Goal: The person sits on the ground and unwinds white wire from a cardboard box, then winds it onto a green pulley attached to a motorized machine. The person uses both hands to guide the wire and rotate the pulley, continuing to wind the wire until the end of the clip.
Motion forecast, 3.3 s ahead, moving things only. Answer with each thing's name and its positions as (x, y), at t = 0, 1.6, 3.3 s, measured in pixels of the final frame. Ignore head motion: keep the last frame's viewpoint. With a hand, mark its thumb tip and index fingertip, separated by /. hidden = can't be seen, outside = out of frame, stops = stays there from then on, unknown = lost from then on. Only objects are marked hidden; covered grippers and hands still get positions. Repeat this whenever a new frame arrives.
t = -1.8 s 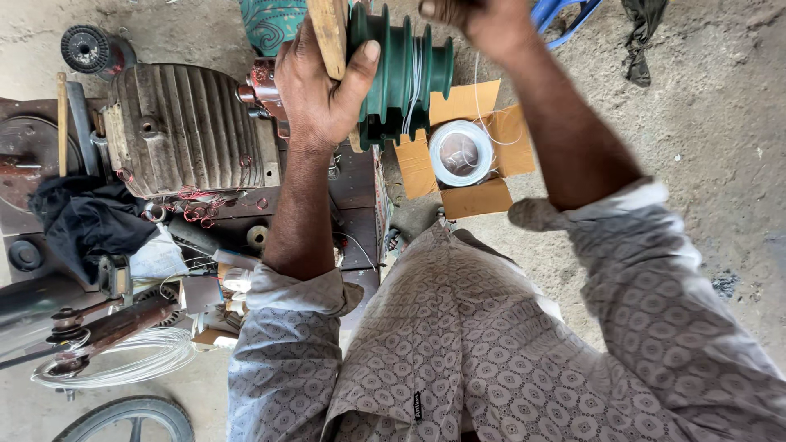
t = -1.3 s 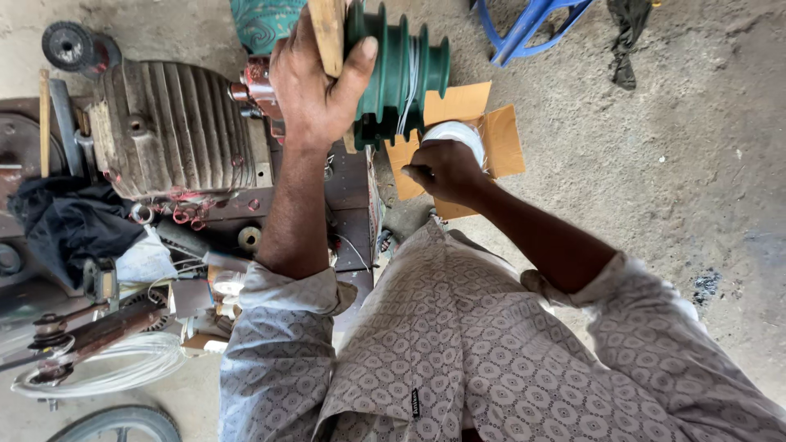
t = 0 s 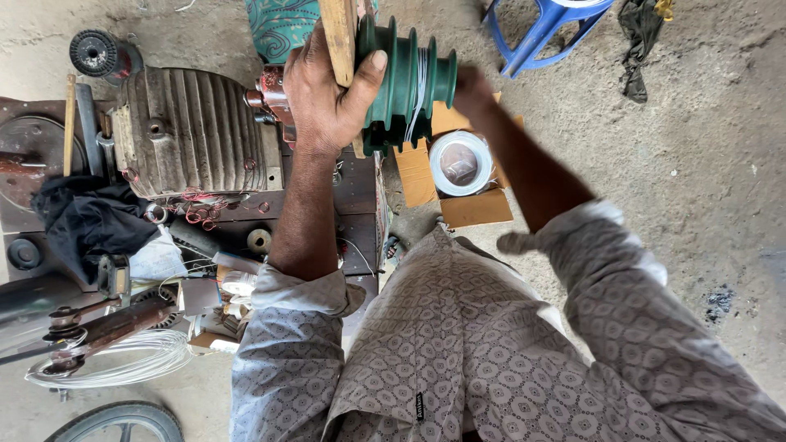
left hand: (384, 57)/(350, 20) (376, 63)/(345, 35) (377, 63)/(346, 37)
right hand: (426, 79)/(424, 77) (411, 20)/(419, 13) (414, 33)/(424, 32)

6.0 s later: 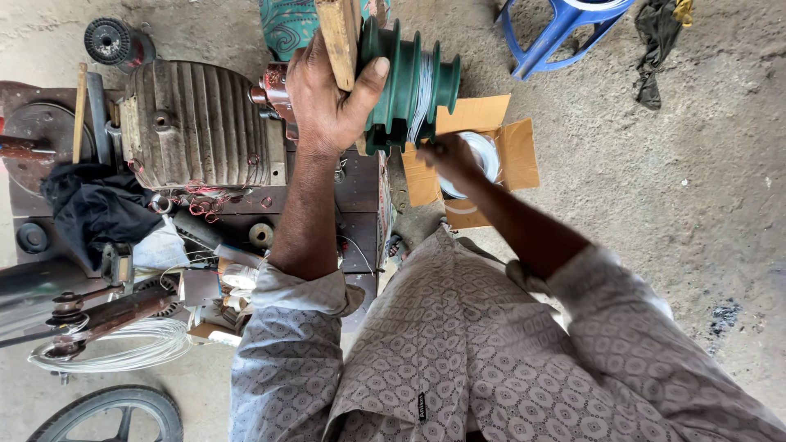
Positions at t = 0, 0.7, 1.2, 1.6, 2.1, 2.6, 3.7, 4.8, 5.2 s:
left hand: (386, 62)/(354, 30) (383, 59)/(355, 41) (382, 66)/(353, 47) (383, 64)/(355, 37) stops
right hand: (409, 143)/(415, 149) (423, 82)/(414, 66) (435, 82)/(448, 78) (407, 147)/(413, 158) (428, 15)/(448, 6) (408, 193)/(429, 188) (426, 16)/outside (407, 143)/(415, 155) (434, 89)/(453, 84)

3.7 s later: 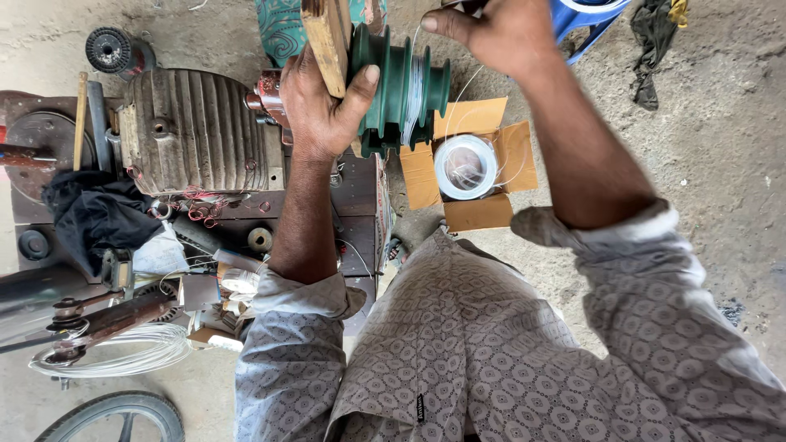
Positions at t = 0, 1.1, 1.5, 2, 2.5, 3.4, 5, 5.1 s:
right hand: (420, 22)/(443, 5) (403, 147)/(411, 158) (428, 94)/(447, 88) (408, 167)/(420, 175) (426, 26)/(433, 36) (415, 52)/(427, 61) (426, 19)/(444, 16) (420, 55)/(426, 49)

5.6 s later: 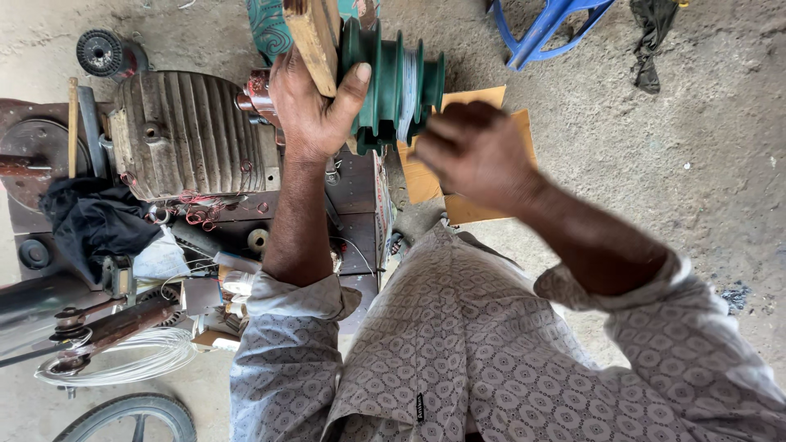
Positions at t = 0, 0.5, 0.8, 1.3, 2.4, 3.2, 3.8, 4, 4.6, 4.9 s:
right hand: (407, 149)/(430, 141) (404, 122)/(414, 124) (411, 184)/(426, 179) (390, 136)/(381, 124) (406, 80)/(402, 85) unknown

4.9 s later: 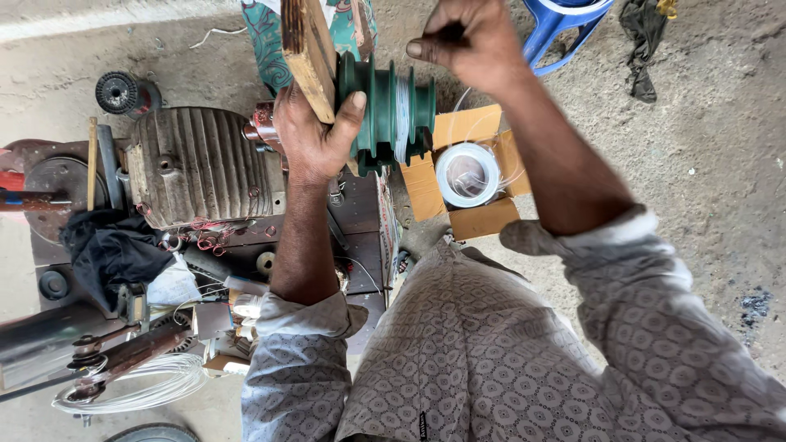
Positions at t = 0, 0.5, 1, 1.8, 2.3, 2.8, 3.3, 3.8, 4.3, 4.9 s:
right hand: (407, 52)/(418, 46) (409, 198)/(413, 192) (406, 109)/(405, 114) (407, 106)/(410, 115) (404, 101)/(425, 86) (402, 191)/(420, 194) (404, 68)/(418, 82) (412, 176)/(421, 169) (410, 134)/(407, 129) (407, 54)/(425, 54)

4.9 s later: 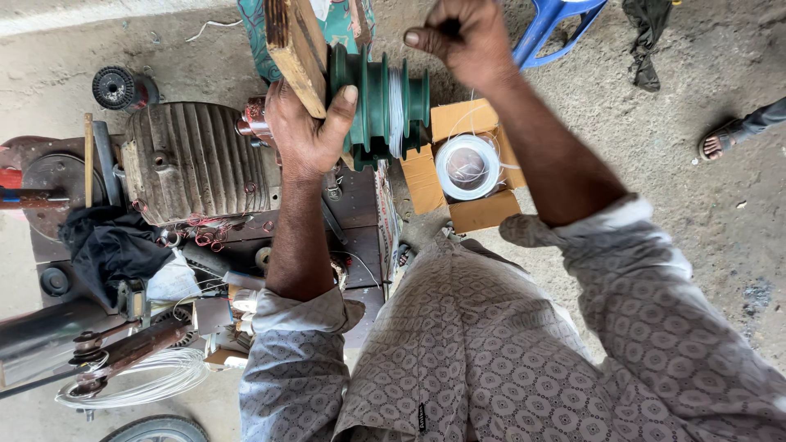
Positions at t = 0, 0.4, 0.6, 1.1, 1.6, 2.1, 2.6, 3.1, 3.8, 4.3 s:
right hand: (399, 43)/(418, 42) (393, 187)/(411, 189) (414, 137)/(427, 134) (401, 164)/(408, 168) (397, 46)/(418, 43) (405, 187)/(418, 184) (410, 109)/(407, 111) (415, 131)/(419, 121) (397, 204)/(406, 200) (404, 38)/(416, 43)

